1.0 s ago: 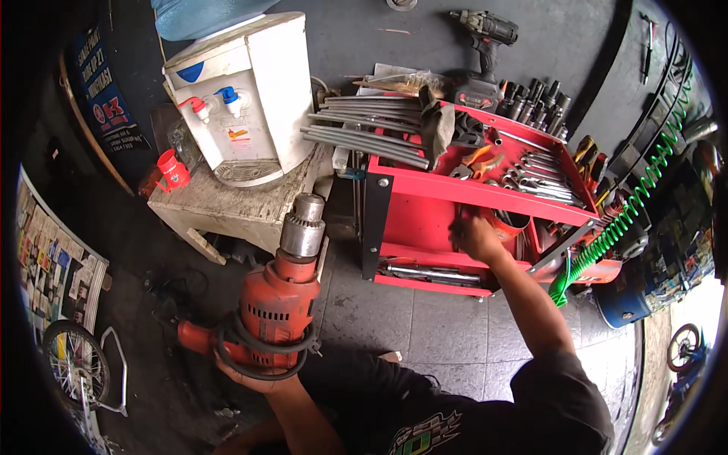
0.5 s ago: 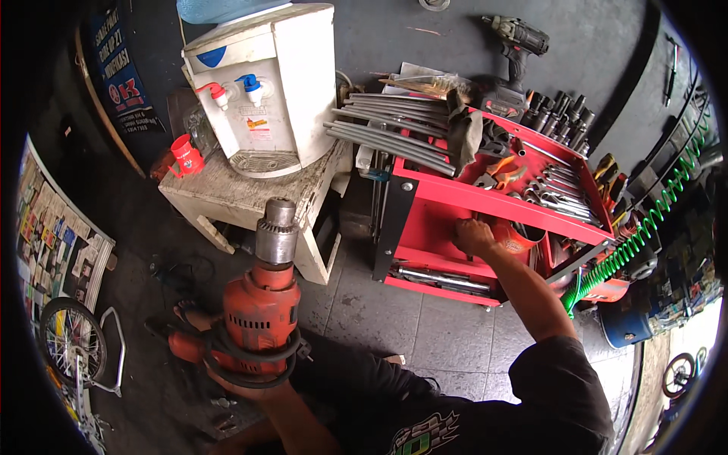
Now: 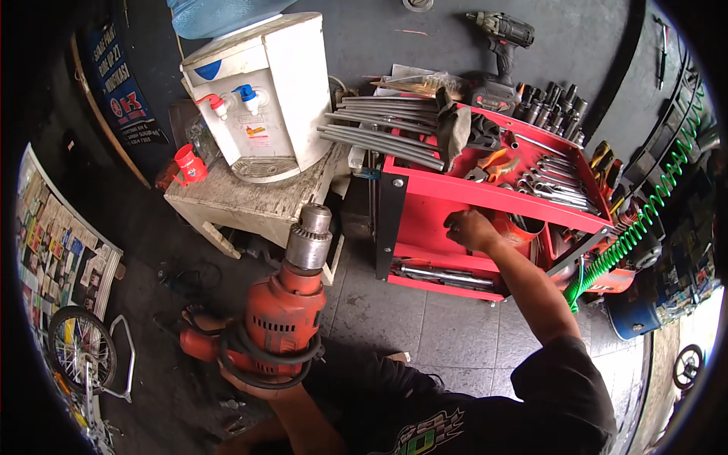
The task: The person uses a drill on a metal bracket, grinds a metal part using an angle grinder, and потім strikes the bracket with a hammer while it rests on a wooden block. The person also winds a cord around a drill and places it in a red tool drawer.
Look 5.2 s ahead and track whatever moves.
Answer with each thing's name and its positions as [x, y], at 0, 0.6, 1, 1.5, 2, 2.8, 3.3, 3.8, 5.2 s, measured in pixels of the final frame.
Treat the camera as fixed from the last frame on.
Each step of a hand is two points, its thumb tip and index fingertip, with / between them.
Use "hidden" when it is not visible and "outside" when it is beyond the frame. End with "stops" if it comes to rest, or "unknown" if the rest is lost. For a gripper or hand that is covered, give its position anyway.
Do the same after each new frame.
red corded electric drill: [281, 316] [285, 324] [286, 327] [295, 330] [408, 316] [442, 260] [430, 238] [423, 231] [412, 245]
left hand: [288, 331]/[226, 353] [281, 344]/[237, 344] [275, 352]/[239, 345] [237, 363]/[249, 330] [348, 321]/[374, 300] [448, 270]/[433, 258] [426, 247]/[420, 242] [391, 256]/[406, 263] [215, 335]/[210, 327]
right hand: [446, 233]/[449, 229] [433, 197]/[436, 190] [425, 186]/[427, 180] [474, 307]/[464, 297] [424, 331]/[409, 308] [466, 250]/[445, 248] [449, 215]/[443, 207] [441, 211]/[436, 204] [519, 213]/[526, 207]

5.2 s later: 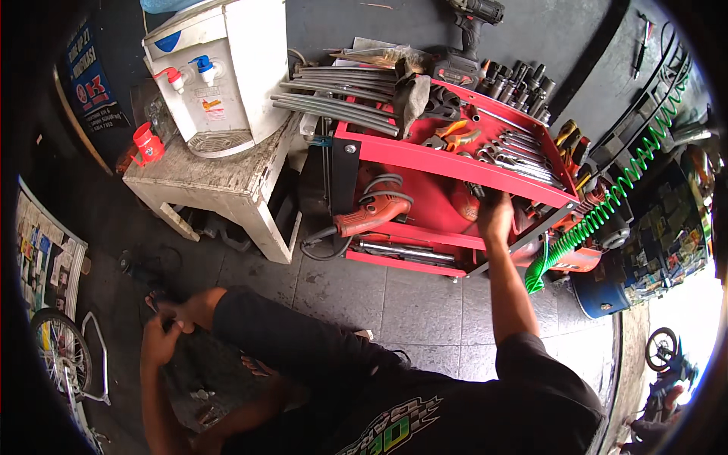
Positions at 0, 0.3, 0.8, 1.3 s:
left hand: [176, 320]/[171, 312] [179, 330]/[171, 320] [180, 336]/[174, 329] [182, 339]/[176, 329]
right hand: [483, 187]/[490, 181] [495, 199]/[497, 198] [511, 188]/[511, 188] [468, 176]/[469, 156]

